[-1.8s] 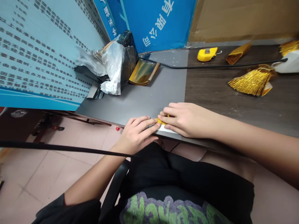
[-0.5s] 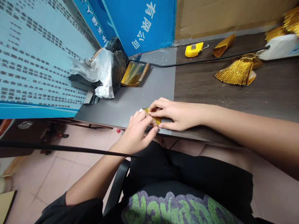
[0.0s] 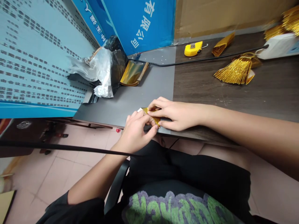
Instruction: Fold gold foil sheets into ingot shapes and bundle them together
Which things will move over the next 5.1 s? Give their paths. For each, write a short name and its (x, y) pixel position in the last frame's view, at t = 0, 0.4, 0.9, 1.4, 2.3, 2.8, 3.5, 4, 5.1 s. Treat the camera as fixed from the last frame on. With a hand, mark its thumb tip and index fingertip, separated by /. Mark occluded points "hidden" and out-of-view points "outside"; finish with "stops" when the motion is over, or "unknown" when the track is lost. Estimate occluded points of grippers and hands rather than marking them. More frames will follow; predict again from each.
folded gold foil sheet: (152, 118) (151, 117) (151, 117) (147, 118) (161, 120) (166, 117) (166, 114) (167, 115) (157, 118)
left hand: (156, 126)/(153, 128) (155, 126)/(150, 126) (154, 125)/(150, 126) (134, 117)/(136, 116) (155, 129)/(153, 129) (164, 123)/(166, 115) (164, 120)/(167, 114) (165, 120)/(167, 115) (163, 115)/(158, 114)
right hand: (158, 124)/(152, 125) (158, 124)/(155, 123) (157, 127)/(161, 127) (157, 125)/(161, 126) (169, 108)/(169, 109) (170, 100)/(173, 97) (172, 99)/(175, 98) (175, 99)/(177, 101) (159, 128)/(170, 135)

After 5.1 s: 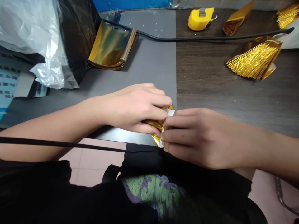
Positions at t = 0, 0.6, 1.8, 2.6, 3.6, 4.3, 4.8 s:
folded gold foil sheet: (159, 127) (156, 119) (157, 121) (157, 120) (158, 123) stops
left hand: (171, 126)/(158, 120) (166, 133)/(157, 117) (160, 130)/(154, 118) (159, 131)/(156, 118) (164, 133)/(161, 118) (163, 132)/(164, 117) (163, 133)/(166, 118)
right hand: (167, 149)/(176, 151) (163, 133)/(166, 138) (168, 130)/(172, 136) (168, 128)/(171, 135) (168, 126)/(179, 133) (168, 125)/(177, 124) (170, 128)/(175, 125)

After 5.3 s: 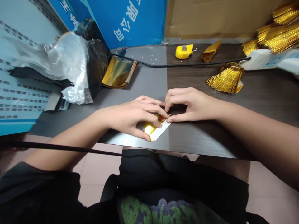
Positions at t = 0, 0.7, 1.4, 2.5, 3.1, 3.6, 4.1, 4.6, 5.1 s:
folded gold foil sheet: (156, 128) (157, 127) (156, 137) (156, 137) (153, 136) (154, 136) (154, 137) (152, 136) (153, 133)
left hand: (150, 140)/(160, 133) (146, 144)/(151, 142) (143, 146)/(144, 147) (144, 147)/(144, 148) (140, 144)/(141, 144) (140, 144)/(140, 144) (140, 143)/(140, 144) (139, 141)/(138, 143) (140, 135)/(136, 137)
right hand: (168, 120)/(167, 115) (171, 128)/(168, 130) (174, 155)/(169, 147) (170, 153)/(163, 139) (169, 151)/(163, 141) (168, 152)/(167, 144) (169, 149)/(168, 144) (167, 144)/(168, 144) (167, 136)/(168, 139)

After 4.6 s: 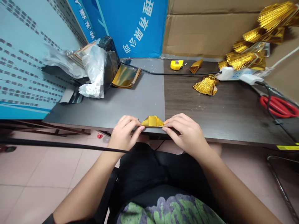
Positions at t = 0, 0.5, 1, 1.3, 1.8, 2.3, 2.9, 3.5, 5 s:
left hand: (142, 126)/(141, 128) (143, 122)/(139, 125) (143, 122)/(138, 127) (144, 121)/(140, 128) (142, 122)/(139, 127) (143, 121)/(139, 129) (143, 121)/(139, 128) (143, 121)/(139, 128) (142, 121)/(138, 118)
right hand: (164, 128)/(164, 128) (164, 122)/(165, 125) (163, 121)/(165, 126) (164, 121)/(166, 126) (164, 120)/(164, 125) (164, 124)/(163, 125) (165, 123)/(165, 126) (164, 122)/(165, 124) (168, 122)/(166, 121)

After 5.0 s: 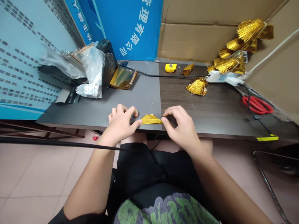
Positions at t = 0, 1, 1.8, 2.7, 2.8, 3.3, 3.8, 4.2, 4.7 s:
folded gold foil sheet: (151, 119) (148, 120) (148, 120) (147, 120) (146, 120) (148, 121) (149, 122) (151, 126) (159, 93)
left hand: (140, 120)/(135, 117) (141, 126)/(144, 120) (141, 122)/(138, 124) (138, 118)/(136, 122) (137, 115)/(137, 120) (141, 130)/(146, 125) (143, 130)/(141, 124) (140, 127)/(143, 129) (150, 91)/(149, 95)
right hand: (164, 119)/(163, 118) (152, 135)/(151, 119) (153, 133)/(151, 119) (153, 133)/(151, 120) (153, 133)/(151, 120) (154, 134)/(151, 122) (157, 135)/(154, 122) (160, 128)/(157, 128) (167, 88)/(166, 89)

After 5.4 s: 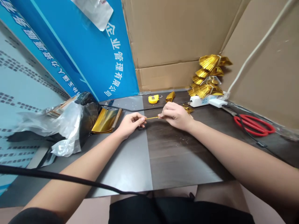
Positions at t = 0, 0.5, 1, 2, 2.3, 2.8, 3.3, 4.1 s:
folded gold foil sheet: (152, 118) (150, 118) (150, 116) (146, 128) (147, 129) (149, 132) (151, 131) (152, 131)
bundle of folded gold ingots: (188, 109) (188, 109) (188, 109) (184, 115) (183, 116) (163, 124) (162, 125) (160, 125)
left hand: (148, 118)/(146, 121) (144, 120)/(140, 120) (147, 121)/(145, 117) (151, 130)/(148, 131) (151, 131)/(148, 132) (153, 132)/(153, 131) (155, 132)/(148, 134) (153, 129)/(148, 133)
right hand: (159, 116)/(162, 121) (158, 119)/(159, 121) (158, 119)/(159, 118) (191, 110)/(176, 106) (191, 114)/(177, 111) (161, 123)/(157, 113) (161, 131)/(152, 122) (160, 130)/(156, 119)

